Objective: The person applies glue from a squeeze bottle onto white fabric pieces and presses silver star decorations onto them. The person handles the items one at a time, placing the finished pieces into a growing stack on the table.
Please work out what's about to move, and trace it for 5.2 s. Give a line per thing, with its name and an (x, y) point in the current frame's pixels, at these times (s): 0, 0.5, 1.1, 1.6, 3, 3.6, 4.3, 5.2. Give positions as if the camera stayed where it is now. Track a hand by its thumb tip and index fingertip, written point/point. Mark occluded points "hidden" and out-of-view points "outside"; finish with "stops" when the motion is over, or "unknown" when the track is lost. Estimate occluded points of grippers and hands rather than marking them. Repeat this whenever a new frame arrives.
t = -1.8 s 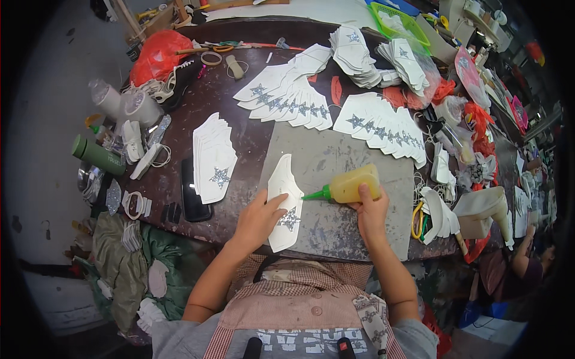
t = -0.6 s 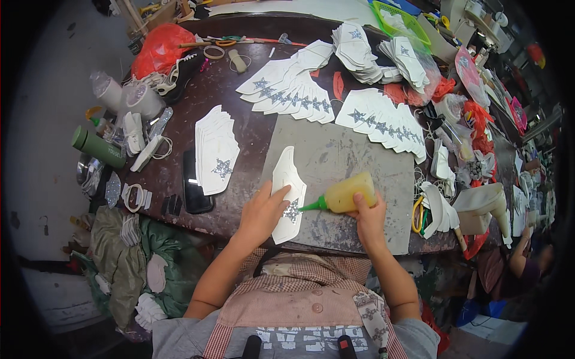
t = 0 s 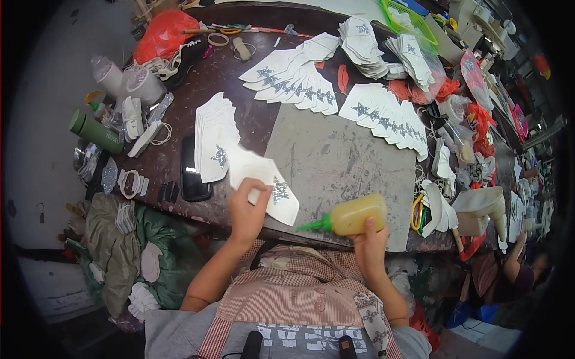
yellow glue squeeze bottle with green nozzle: (356, 216) (348, 197) (379, 189) (390, 187) (412, 210) (435, 227) (386, 208) (375, 202)
stack of white star fabric pieces: (215, 137) (215, 137) (215, 137) (215, 137) (359, 167) (404, 175) (400, 173) (400, 173)
white fabric piece with silver star: (264, 184) (269, 193) (264, 144) (276, 126) stops
left hand: (272, 193)/(269, 188) (267, 205)/(266, 202) (257, 157)/(252, 146) (215, 132)/(185, 122) (352, 183)/(351, 146) (393, 180)/(397, 160) (310, 205)/(315, 185) (312, 209)/(317, 187)
right hand: (367, 215)/(361, 207) (357, 196)/(358, 189) (395, 191)/(384, 179) (406, 192)/(396, 178) (427, 217)/(414, 199) (443, 237)/(430, 211) (401, 209)/(396, 198) (386, 201)/(384, 194)

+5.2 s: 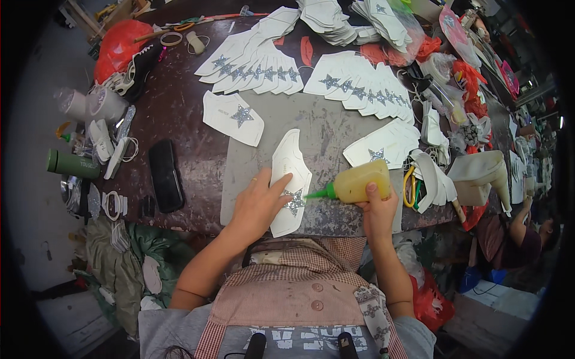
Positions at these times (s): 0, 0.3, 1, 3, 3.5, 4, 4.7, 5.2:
yellow glue squeeze bottle with green nozzle: (359, 183) (363, 177) (357, 217) (409, 195) (406, 197) (369, 170) (357, 190) (362, 200)
white fabric piece with silver star: (290, 183) (290, 184) (264, 181) (230, 121) stops
white fabric piece with silver star: (381, 146) (381, 146) (381, 146) (393, 146) (317, 163) (290, 179) (291, 180) (269, 187)
left hand: (288, 201)/(290, 176) (288, 201)/(289, 176) (275, 192)/(271, 184) (381, 160)/(373, 132) (321, 170)/(306, 126) (287, 205)/(289, 176) (288, 204)/(289, 177) (275, 202)/(270, 199)
right hand: (371, 181)/(369, 172) (372, 175)/(371, 167) (372, 217)/(367, 203) (425, 203)/(410, 180) (423, 204)/(409, 182) (378, 169)/(376, 162) (366, 191)/(365, 181) (377, 202)/(370, 192)

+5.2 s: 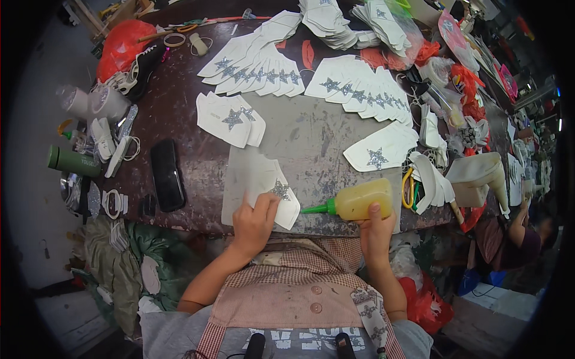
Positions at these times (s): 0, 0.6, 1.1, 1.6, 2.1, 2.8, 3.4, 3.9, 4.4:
yellow glue squeeze bottle with green nozzle: (361, 200) (350, 218) (404, 185) (404, 187) (413, 196) (411, 195) (390, 185) (395, 196) (395, 196)
white fabric piece with silver star: (270, 187) (268, 185) (200, 119) (214, 123) stops
left hand: (275, 202)/(271, 199) (277, 202)/(270, 202) (197, 133)/(191, 125) (213, 141)/(205, 119) (386, 143)/(376, 125) (375, 87)/(382, 87) unknown
right hand: (376, 202)/(369, 193) (357, 223)/(359, 209) (420, 193)/(411, 175) (421, 198)/(411, 179) (428, 206)/(412, 183) (425, 204)/(410, 181) (403, 192)/(385, 175) (282, 286)/(287, 226) (336, 266)/(365, 229)

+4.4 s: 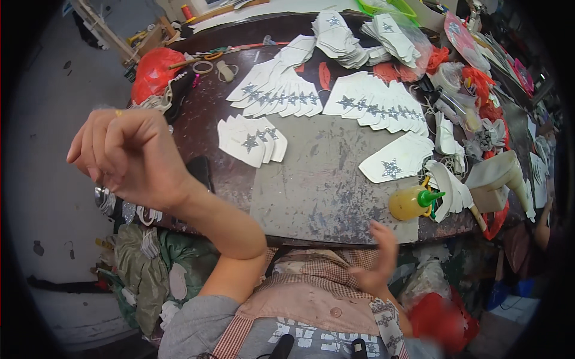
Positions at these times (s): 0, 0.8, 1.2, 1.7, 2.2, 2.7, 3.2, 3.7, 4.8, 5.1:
yellow glue squeeze bottle with green nozzle: (410, 203) (410, 203) (444, 229) (392, 188) (384, 182) (383, 186) (375, 203) (377, 217) (421, 200) (423, 201)
white fabric piece with silver star: (395, 160) (395, 160) (409, 157) (315, 192) (314, 193) (314, 193) (314, 193) (289, 198) (216, 143) (232, 144)
left hand: (71, 151)/(73, 160) (389, 163)/(385, 144) (384, 168)/(382, 138) (309, 212)/(312, 194) (310, 215)/(314, 193) (310, 214)/(313, 192) (309, 213)/(312, 193) (295, 217)/(296, 210) (224, 159)/(219, 152) (232, 154)/(222, 142)
right hand: (351, 270)/(380, 235) (419, 220)/(380, 208) (456, 242)/(445, 215) (402, 189)/(404, 178) (393, 182)/(393, 176) (392, 185)/(392, 180) (383, 205)/(385, 197) (392, 218)/(387, 208) (438, 206)/(428, 189) (439, 208)/(429, 190)

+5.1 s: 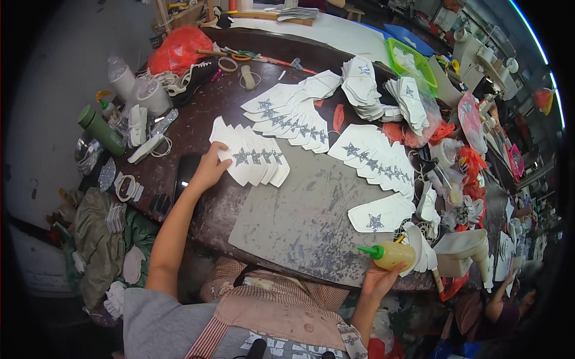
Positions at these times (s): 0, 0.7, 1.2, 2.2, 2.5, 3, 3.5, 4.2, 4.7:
yellow glue squeeze bottle with green nozzle: (393, 256) (392, 260) (395, 259) (356, 242) (352, 248) (358, 256) (339, 261) (391, 256) (389, 260)
white fabric piece with silver star: (233, 153) (251, 161) stops
white fabric piece with silver star: (380, 215) (391, 215) (391, 210) (297, 226) (296, 226) (268, 219) (273, 221) (215, 144) (223, 157)
left hand: (229, 162)/(223, 147) (373, 222)/(376, 201) (369, 219)/(378, 198) (290, 245)/(294, 223) (290, 244)/(293, 223) (278, 237)/(276, 234) (279, 238)/(272, 236) (213, 161)/(206, 143) (313, 181)/(318, 163)
right hand: (406, 265)/(400, 247) (406, 270)/(398, 251) (409, 270)/(401, 248) (365, 243)/(367, 236) (361, 250)/(361, 243) (369, 260)/(367, 251) (349, 262)/(353, 254) (404, 265)/(398, 249) (402, 270)/(396, 251)

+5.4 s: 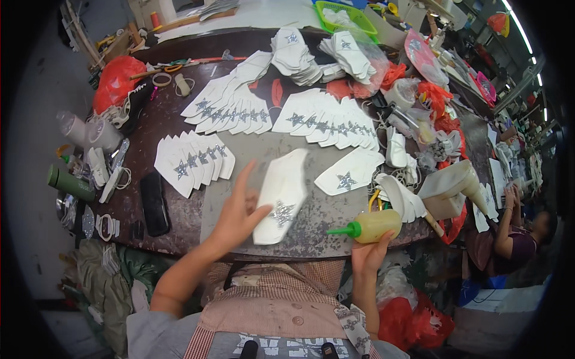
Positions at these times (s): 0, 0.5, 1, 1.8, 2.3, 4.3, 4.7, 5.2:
yellow glue squeeze bottle with green nozzle: (376, 226) (329, 195) (319, 210) (326, 225) (306, 250) (372, 223) stops
stack of white star fabric pieces: (350, 171) (350, 171) (350, 171) (350, 171) (350, 171) (354, 168) (300, 193) (283, 167)
white fabric piece with silver star: (281, 197) (257, 206) (257, 206) (240, 213) (238, 216) (165, 169) stops
left hand: (272, 204)/(273, 183) (256, 231)/(254, 211) (258, 231)/(255, 212) (247, 235)/(245, 234) (247, 236)/(244, 237) (343, 177)/(338, 164) (278, 192)/(273, 184) (258, 181)/(253, 173)
right hand: (393, 232)/(382, 213) (339, 194)/(340, 186) (328, 210)/(330, 200) (337, 226)/(333, 217) (312, 252)/(319, 239) (390, 232)/(375, 211) stops

